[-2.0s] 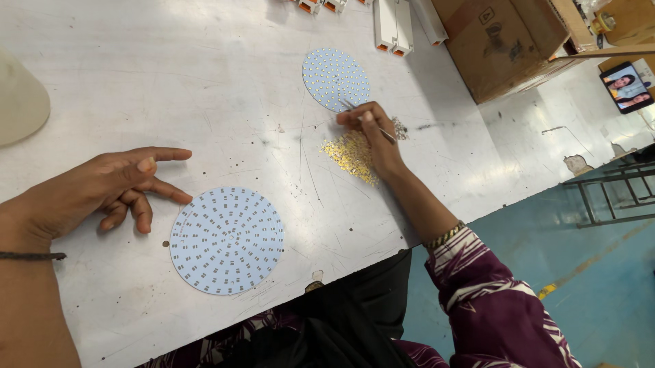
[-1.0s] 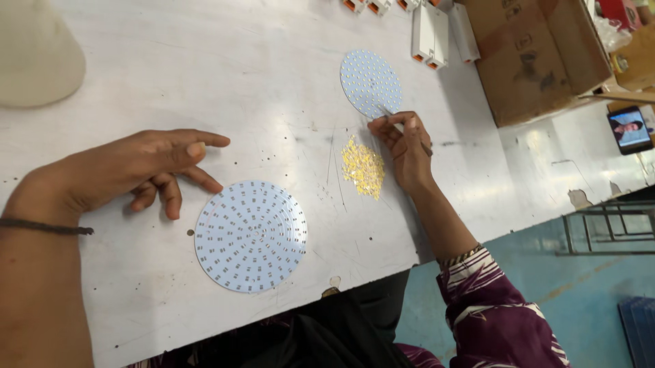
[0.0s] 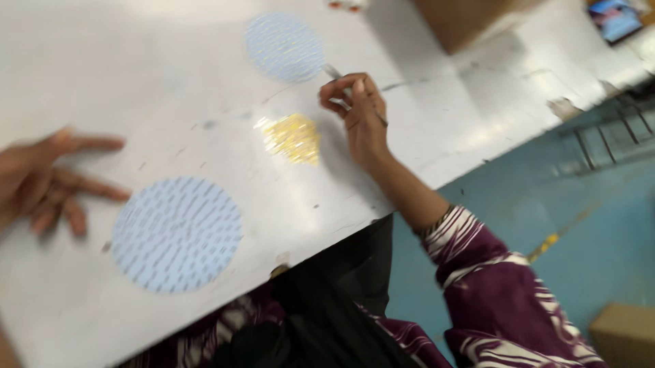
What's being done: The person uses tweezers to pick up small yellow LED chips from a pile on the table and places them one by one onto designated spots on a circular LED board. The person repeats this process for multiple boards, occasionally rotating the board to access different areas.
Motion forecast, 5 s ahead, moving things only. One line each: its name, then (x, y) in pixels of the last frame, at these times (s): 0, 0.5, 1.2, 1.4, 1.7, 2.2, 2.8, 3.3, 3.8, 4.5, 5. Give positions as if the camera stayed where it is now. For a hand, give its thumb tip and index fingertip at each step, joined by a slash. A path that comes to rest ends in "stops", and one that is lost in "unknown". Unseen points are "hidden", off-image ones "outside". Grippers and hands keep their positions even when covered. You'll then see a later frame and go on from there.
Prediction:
metal tweezers: (357, 95) (296, 170) (370, 154) (356, 174) (367, 178) (344, 244) (370, 226) (366, 226) (366, 222) (292, 283) (297, 266)
round LED board with mostly empty pads: (177, 234) (177, 234) (177, 234) (177, 234) (177, 234) (177, 234) (177, 234) (177, 234) (198, 232) (163, 266) (178, 261)
small batch of yellow LED chips: hidden hidden hidden (323, 179) (313, 194) stops
left hand: (77, 134)/(106, 150) (67, 180)/(98, 181) (111, 174)/(136, 171) (111, 171)/(144, 162) (114, 173)/(150, 158) (114, 177)/(154, 167) (118, 183)/(158, 166) (120, 189)/(155, 170) (122, 180)/(167, 162) (136, 194)/(170, 175) (143, 192)/(167, 180)
right hand: (361, 86)/(342, 94) (281, 171)/(261, 176) (368, 144)/(357, 143) (357, 166)/(347, 163) (365, 173)/(357, 163) (327, 251)/(327, 236) (348, 227)/(354, 221) (347, 225)/(355, 216) (347, 222)/(354, 215) (271, 277)/(284, 268) (277, 269)/(282, 258)

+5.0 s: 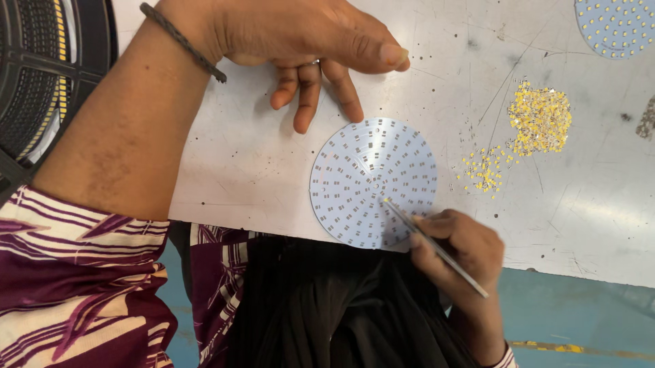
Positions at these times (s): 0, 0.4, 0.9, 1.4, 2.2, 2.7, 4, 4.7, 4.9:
metal tweezers: (436, 248) (430, 245) (488, 236) (496, 227) (424, 237) (427, 237) (429, 253) (490, 224) (491, 221)
left hand: (390, 66)/(374, 50) (388, 68)/(373, 53) (381, 60)/(388, 58) (375, 64)/(392, 66) (385, 75)/(382, 64) (371, 70)/(381, 65) (376, 74)/(376, 56) (359, 81)/(382, 67) (359, 81)/(383, 66)
right hand: (410, 232)/(423, 226) (405, 230)/(422, 225) (457, 218)/(468, 216) (473, 213)/(489, 209) (394, 224)/(408, 216) (410, 219)/(426, 211) (405, 239)/(421, 231) (472, 202)/(483, 199) (473, 202)/(484, 197)

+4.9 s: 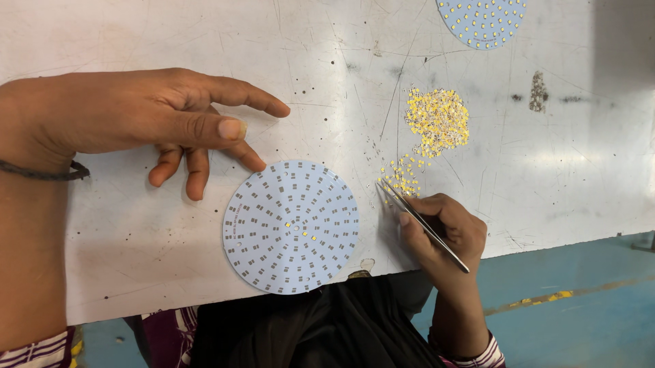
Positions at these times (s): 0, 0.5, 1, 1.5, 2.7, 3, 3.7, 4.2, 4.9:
metal tweezers: (424, 227) (395, 265) (393, 253) (451, 235) (383, 246) (394, 246) (424, 238) (375, 279) (452, 239)
left hand: (244, 135)/(280, 106) (245, 135)/(276, 104) (251, 137)/(275, 101) (240, 129)/(275, 105) (263, 146)/(281, 112) (254, 153)/(288, 115) (248, 154)/(284, 121) (254, 142)/(274, 110) (243, 143)/(266, 111)
right hand: (403, 212)/(413, 205) (368, 259)/(380, 249) (369, 257)/(370, 239) (420, 224)/(431, 218) (359, 250)/(360, 235) (372, 242)/(379, 229) (397, 228)/(406, 221) (352, 266)/(366, 263) (434, 221)/(444, 220)

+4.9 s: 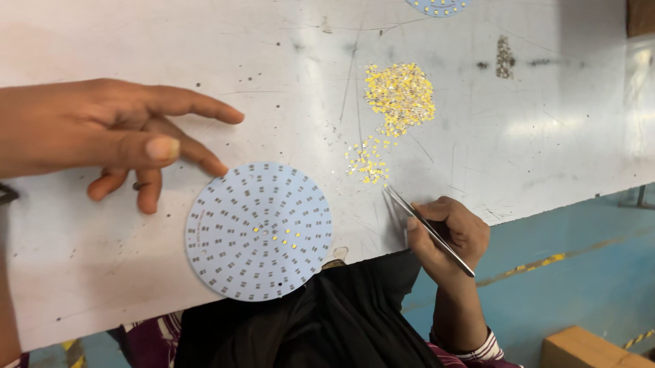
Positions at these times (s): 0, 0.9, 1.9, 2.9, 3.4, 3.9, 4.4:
metal tweezers: (430, 231) (363, 272) (406, 236) (395, 233) (373, 269) (399, 240) (393, 232)
left hand: (193, 154)/(221, 113) (187, 151)/(227, 112) (186, 144)/(229, 111) (189, 145)/(234, 110) (195, 153)/(227, 106) (191, 146)/(234, 111) (192, 147)/(236, 114)
right hand: (411, 214)/(420, 212) (338, 269)/(353, 259) (386, 217)/(398, 213) (374, 221)/(388, 218) (346, 265)/(359, 255) (366, 235)/(381, 227) (369, 223)/(383, 215)

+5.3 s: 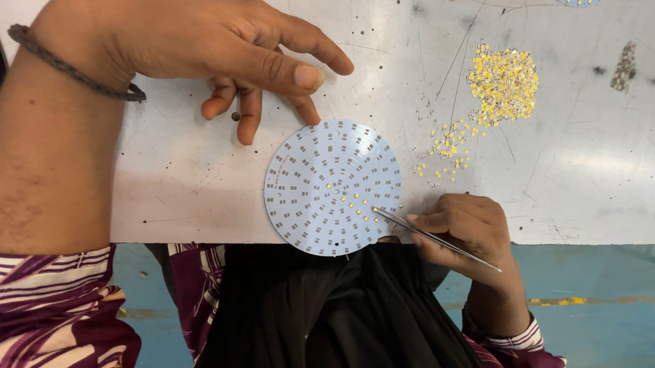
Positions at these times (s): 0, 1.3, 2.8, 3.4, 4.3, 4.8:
metal tweezers: (438, 239) (473, 219) (467, 247) (448, 253) (485, 220) (484, 224)
left hand: (304, 87)/(336, 59) (299, 87)/(334, 63) (302, 87)/(333, 51) (301, 84)/(337, 55) (296, 82)/(319, 56) (294, 84)/(319, 59)
right hand: (408, 235)/(422, 226) (443, 210)/(461, 202) (434, 228)/(448, 227) (425, 238)/(442, 234) (460, 206)/(474, 201) (459, 209)/(474, 206)

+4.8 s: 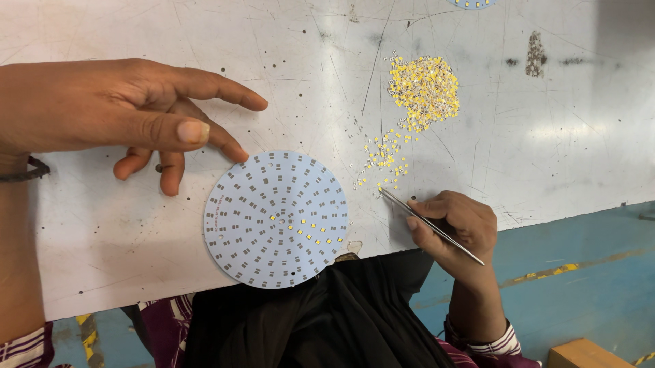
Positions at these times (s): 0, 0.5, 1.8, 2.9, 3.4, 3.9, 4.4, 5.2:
metal tweezers: (432, 227) (485, 193) (316, 257) (371, 251) (297, 256) (389, 243) (405, 226) (332, 261)
round LED board with mostly empty pads: (275, 219) (267, 221) (255, 231) (260, 229) (243, 236) (258, 227) (274, 219) (263, 229)
left hand: (208, 133)/(243, 98) (226, 133)/(244, 98) (208, 134)/(244, 100) (203, 143)/(249, 101) (190, 144)/(240, 107) (198, 141)/(252, 101) (211, 133)/(260, 98) (208, 143)/(245, 101)
right hand: (407, 217)/(420, 211) (502, 199)/(489, 208) (292, 244)/(301, 237) (342, 235)/(353, 228) (274, 241)/(285, 235) (361, 223)/(370, 216) (383, 211)/(396, 204) (312, 247)/(324, 241)

